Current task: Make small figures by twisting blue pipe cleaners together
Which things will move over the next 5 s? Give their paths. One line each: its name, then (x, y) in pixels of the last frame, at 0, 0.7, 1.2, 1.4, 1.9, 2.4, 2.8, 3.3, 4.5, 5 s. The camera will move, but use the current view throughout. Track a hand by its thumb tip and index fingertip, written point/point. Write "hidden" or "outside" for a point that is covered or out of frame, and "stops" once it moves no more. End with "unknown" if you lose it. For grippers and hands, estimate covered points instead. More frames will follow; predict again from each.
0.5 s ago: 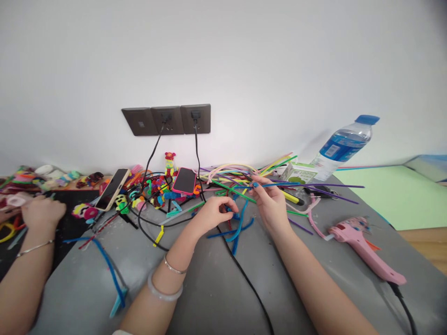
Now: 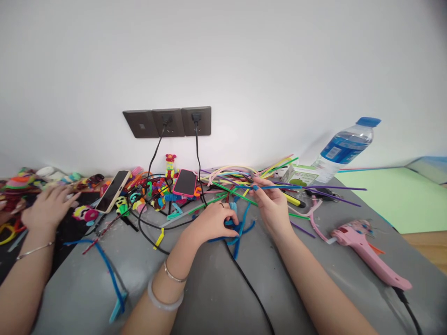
long blue pipe cleaner: (271, 186) (269, 184) (267, 192) (260, 194) (261, 198) (265, 204) (266, 199) stops
short blue pipe cleaner piece: hidden (236, 211) (234, 200) (234, 197) (232, 196) (233, 196) (236, 196) (235, 196) (237, 197) (238, 201)
left hand: (238, 235)/(237, 226) (234, 216)/(238, 214) (233, 204)/(232, 200) (233, 202)/(232, 198) (232, 200)/(231, 196) (234, 200)/(231, 198) (233, 198)/(231, 196) (231, 197)/(231, 198) (237, 201)/(233, 197) (241, 201)/(237, 199)
right hand: (255, 186)/(254, 180) (258, 184)/(254, 177) (247, 190)/(247, 184) (243, 193)/(242, 187) (240, 196)/(238, 186) (242, 197)/(237, 196) (242, 195)/(242, 197) (243, 194)/(243, 196) (241, 196)/(243, 199) (240, 199)/(241, 202)

